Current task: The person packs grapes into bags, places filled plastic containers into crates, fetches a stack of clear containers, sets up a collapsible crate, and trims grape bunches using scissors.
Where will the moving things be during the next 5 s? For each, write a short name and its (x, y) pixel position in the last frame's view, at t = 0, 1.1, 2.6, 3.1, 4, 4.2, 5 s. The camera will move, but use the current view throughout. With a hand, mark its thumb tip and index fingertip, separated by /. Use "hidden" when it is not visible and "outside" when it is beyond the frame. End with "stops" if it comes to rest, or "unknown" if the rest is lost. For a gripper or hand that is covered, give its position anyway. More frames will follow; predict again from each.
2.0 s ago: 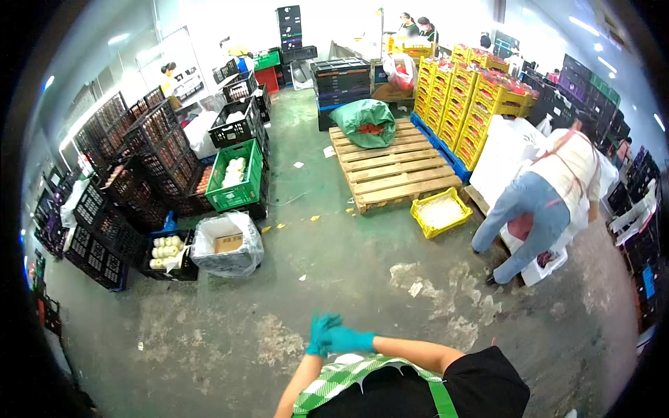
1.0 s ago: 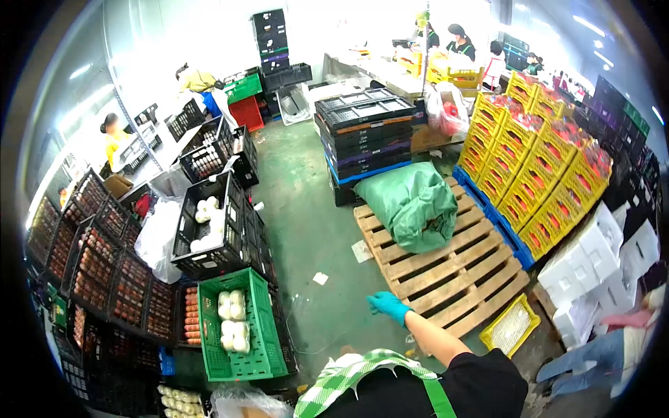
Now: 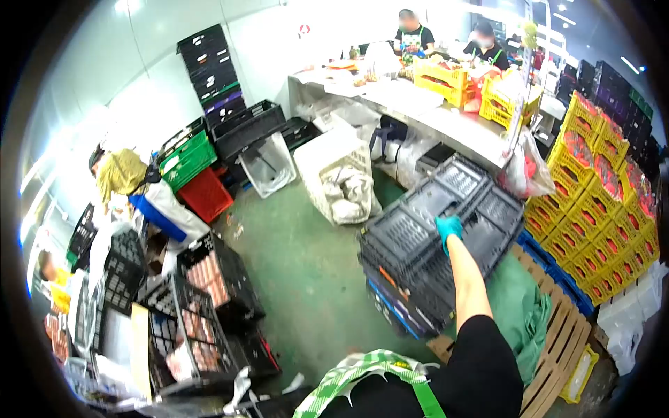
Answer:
black collapsible crate: (444, 222) (484, 258) (319, 135) (314, 135) (321, 114) (320, 117) (318, 121)
left hand: (290, 407)/(290, 410) (241, 219)/(242, 223) (237, 163)/(237, 166) (271, 121)/(274, 123) (318, 132)/(324, 134) (310, 118)/(315, 121) (317, 128)/(317, 129)
right hand: (436, 219)/(452, 221) (477, 249)/(485, 246) (319, 135)/(328, 134) (313, 138)/(324, 138) (324, 119)/(329, 115) (311, 133)/(314, 135) (301, 131)/(300, 135)

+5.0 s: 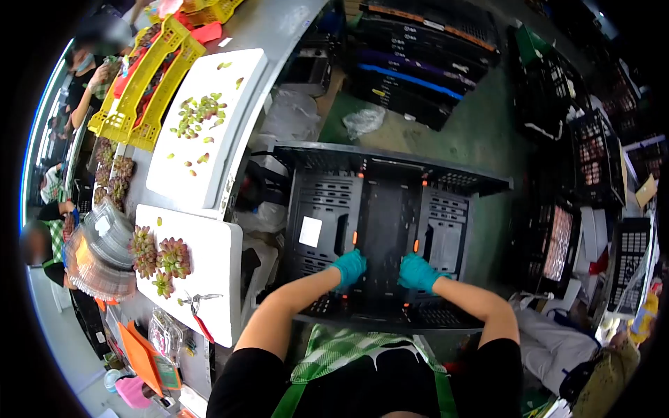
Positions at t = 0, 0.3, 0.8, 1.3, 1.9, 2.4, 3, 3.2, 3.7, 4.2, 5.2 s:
black collapsible crate: (385, 235) (385, 251) (352, 276) (215, 405) (131, 390) (131, 390) (131, 390) (131, 390) (316, 309) (354, 278) (377, 270)
labeled clear container of grapes: (167, 334) (167, 334) (167, 334) (167, 334) (167, 334) (160, 341) (179, 376) (230, 385) (338, 268) (370, 305) outside
left hand: (355, 274)/(356, 272) (285, 272)/(290, 268) (276, 245)/(282, 228) (234, 352)/(212, 337) (181, 380)/(174, 376) (162, 361)/(164, 356) (174, 386)/(165, 367) (188, 393)/(184, 379) (278, 334)/(284, 317) (280, 317)/(285, 309) (281, 300)/(290, 287)
right hand: (401, 282)/(410, 276) (474, 291)/(482, 291) (478, 272)/(478, 244) (281, 300)/(269, 281) (163, 343)/(167, 323) (162, 343)/(164, 326) (199, 397)/(201, 372) (274, 411)/(272, 385) (373, 279)/(387, 262) (406, 318)/(421, 302) outside

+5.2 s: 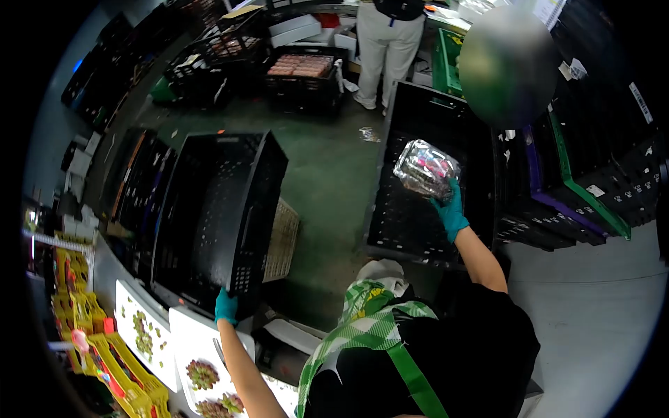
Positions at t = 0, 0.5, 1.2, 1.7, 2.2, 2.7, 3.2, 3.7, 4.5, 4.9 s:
black collapsible crate: (217, 219) (224, 212) (161, 302) stops
labeled clear container of grapes: (426, 170) (452, 144) (429, 212) hidden hidden hidden hidden hidden hidden hidden
large red-green grape bunch: (212, 410) (212, 410) (212, 410) (212, 410) (213, 415) outside outside outside outside outside
left hand: (234, 297)/(226, 287) (235, 300)/(215, 289) (307, 344)/(284, 335) (259, 412)/(249, 415) outside outside outside outside outside outside
right hand: (452, 178)/(442, 177) (465, 150)/(471, 164) (306, 236)/(298, 223) (213, 405)/(211, 405) (194, 414)/(200, 407) outside outside outside outside outside

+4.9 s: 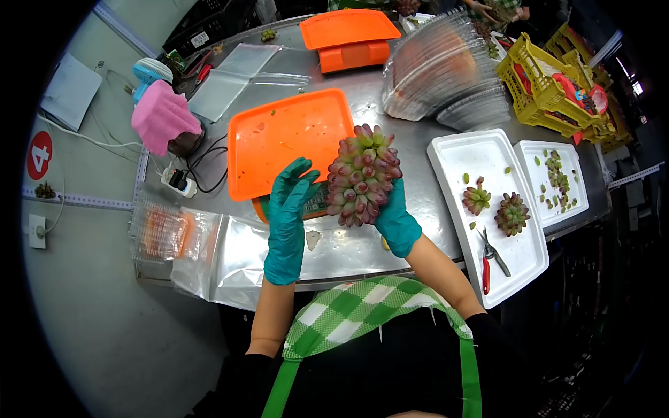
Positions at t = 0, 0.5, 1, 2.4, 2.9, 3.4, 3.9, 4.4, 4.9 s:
large red-green grape bunch: (362, 176) (342, 174) (321, 180) (441, 216) (464, 215) (467, 215) (463, 217) (445, 217) (453, 218)
yellow and teal scissors: (386, 243) (386, 243) (386, 243) (496, 244) (501, 248) (508, 255) (502, 255) stops
left hand: (303, 181)/(303, 161) (347, 207)/(305, 160) (307, 204)/(295, 172) (441, 225)/(439, 191) (462, 223)/(462, 191) (469, 215)/(471, 197) (468, 206)/(470, 199) (446, 193)/(452, 198) (457, 207)/(459, 200)
right hand: (391, 151)/(354, 139) (371, 145)/(334, 134) (366, 147)/(343, 145) (508, 253)/(509, 232) (511, 252)/(515, 236) (521, 261)/(524, 241) (520, 262)/(514, 250) stops

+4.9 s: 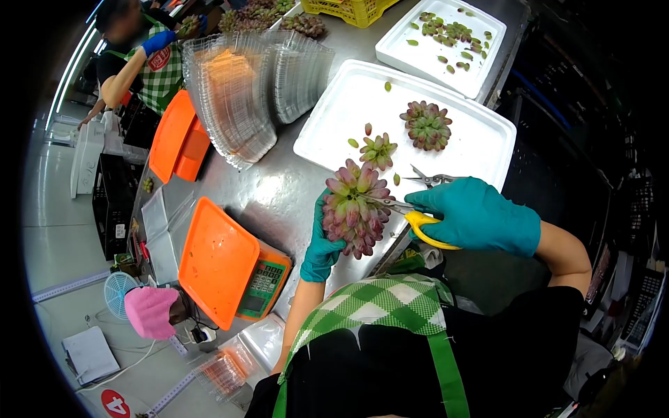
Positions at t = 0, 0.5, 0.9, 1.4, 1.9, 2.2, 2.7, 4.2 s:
large red-green grape bunch: (355, 209) (366, 189) (357, 206) (358, 214) (362, 220) (358, 219) (353, 224) (342, 226)
yellow and teal scissors: (411, 214) (424, 174) (420, 191) (418, 198) (424, 195) (436, 148) (413, 197) (409, 211)
left hand: (341, 205)/(346, 187) (334, 198)/(351, 177) (333, 181)/(353, 167) (327, 201)/(350, 191) (337, 191)/(363, 173) (335, 186)/(366, 177) (325, 201)/(351, 179) (314, 211)/(339, 190)
right hand: (420, 228)/(418, 205) (434, 192)/(428, 158) (438, 195)/(429, 162) (439, 205)/(427, 174) (441, 200)/(426, 201) (441, 159)/(429, 130) (433, 191)/(399, 169) (407, 231)/(413, 211)

